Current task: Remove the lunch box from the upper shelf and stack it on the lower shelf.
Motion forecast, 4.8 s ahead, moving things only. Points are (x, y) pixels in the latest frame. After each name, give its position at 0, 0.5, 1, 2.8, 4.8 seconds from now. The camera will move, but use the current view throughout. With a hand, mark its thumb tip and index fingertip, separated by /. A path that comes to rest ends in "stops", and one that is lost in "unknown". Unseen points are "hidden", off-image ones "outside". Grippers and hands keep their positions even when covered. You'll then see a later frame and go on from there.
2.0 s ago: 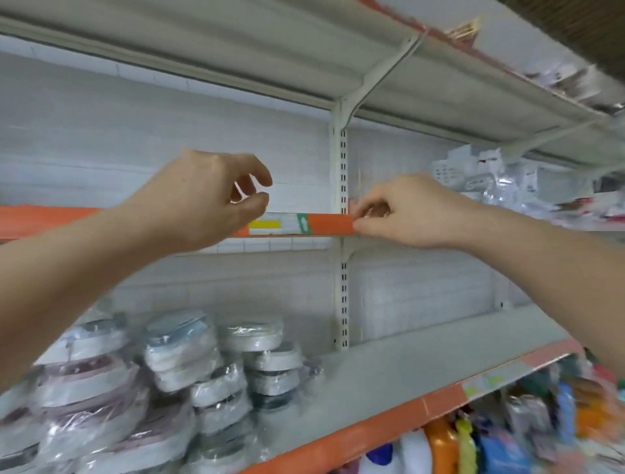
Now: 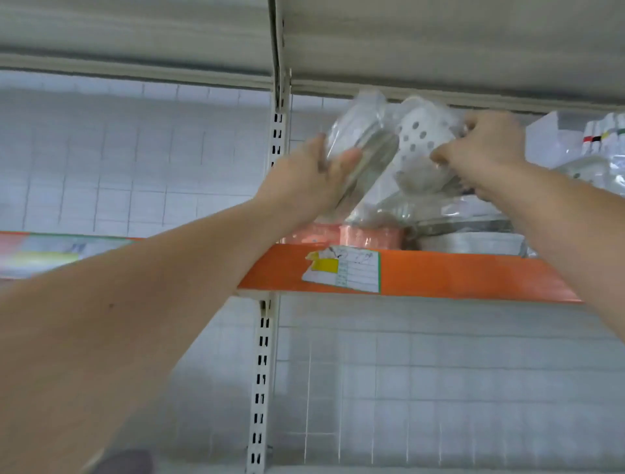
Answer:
clear wrapped box with white base: (359, 156) (202, 260) (21, 379) hidden outside
clear wrapped box with perforated base: (428, 147) (304, 310) (182, 473) hidden hidden

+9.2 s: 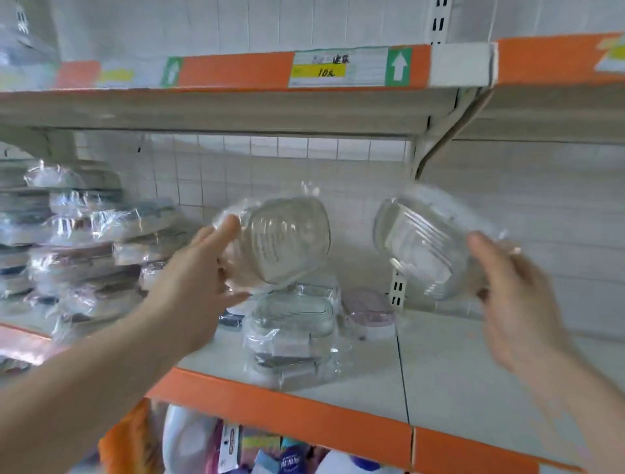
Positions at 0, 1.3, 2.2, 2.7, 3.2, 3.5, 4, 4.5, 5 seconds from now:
salmon pink box with clear lid: (606, 78) (606, 78) (606, 78) (606, 78) (606, 63) outside (489, 118) (315, 256) (189, 354)
purple-lid wrapped box: outside outside outside outside outside outside outside (474, 135) (255, 264)

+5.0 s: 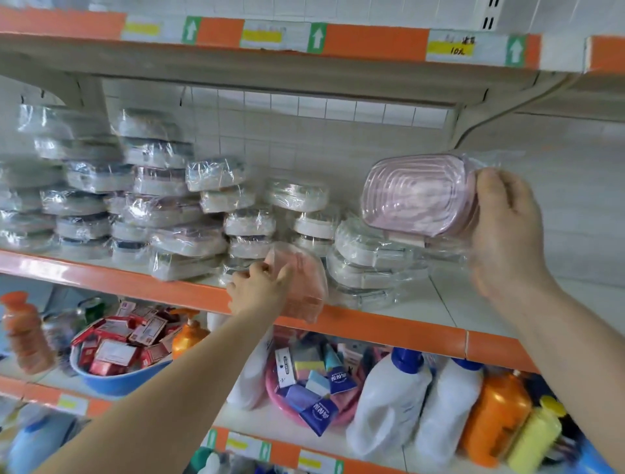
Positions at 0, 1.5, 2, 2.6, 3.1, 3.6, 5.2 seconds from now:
salmon pink box with clear lid: (296, 281) (299, 299) stops
purple-lid wrapped box: (418, 197) (300, 260) stops
salmon pink box with clear lid: (551, 66) (551, 66) (551, 66) (551, 66) (551, 66) (551, 66) outside
left hand: (286, 263)/(263, 266) (308, 308)/(271, 235) (316, 300)/(279, 234) (494, 102)/(480, 36) outside (580, 41)/(567, 8) outside
right hand: (481, 164)/(472, 175) (336, 296)/(342, 260) (368, 308)/(370, 274) (569, 117)/(542, 106) outside outside unknown

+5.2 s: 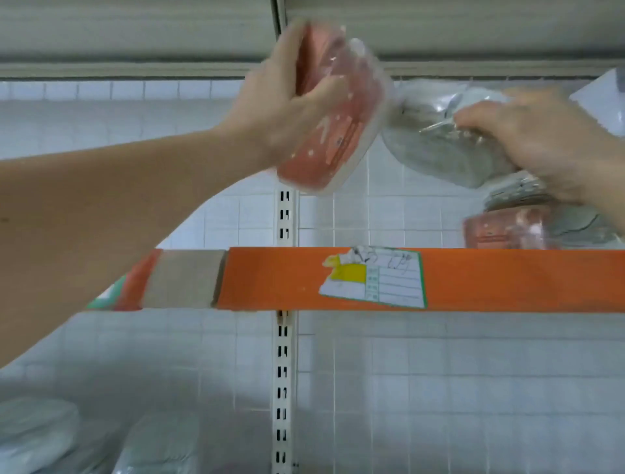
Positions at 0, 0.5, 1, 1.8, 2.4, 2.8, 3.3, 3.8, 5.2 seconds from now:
salmon pink box with clear lid: (330, 112) (121, 316) outside outside outside outside stops
gray ribbed-lid wrapped box: (581, 227) (581, 227) (581, 227) (581, 227) (581, 227) (581, 227) (581, 227) (618, 215) hidden

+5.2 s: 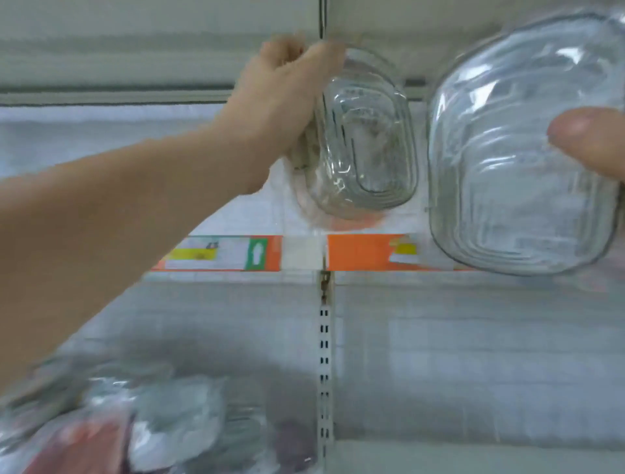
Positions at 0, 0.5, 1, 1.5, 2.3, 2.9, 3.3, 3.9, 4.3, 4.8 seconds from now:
gray ribbed-lid wrapped box: hidden outside (21, 441) (55, 354) (92, 367) outside hidden hidden hidden hidden

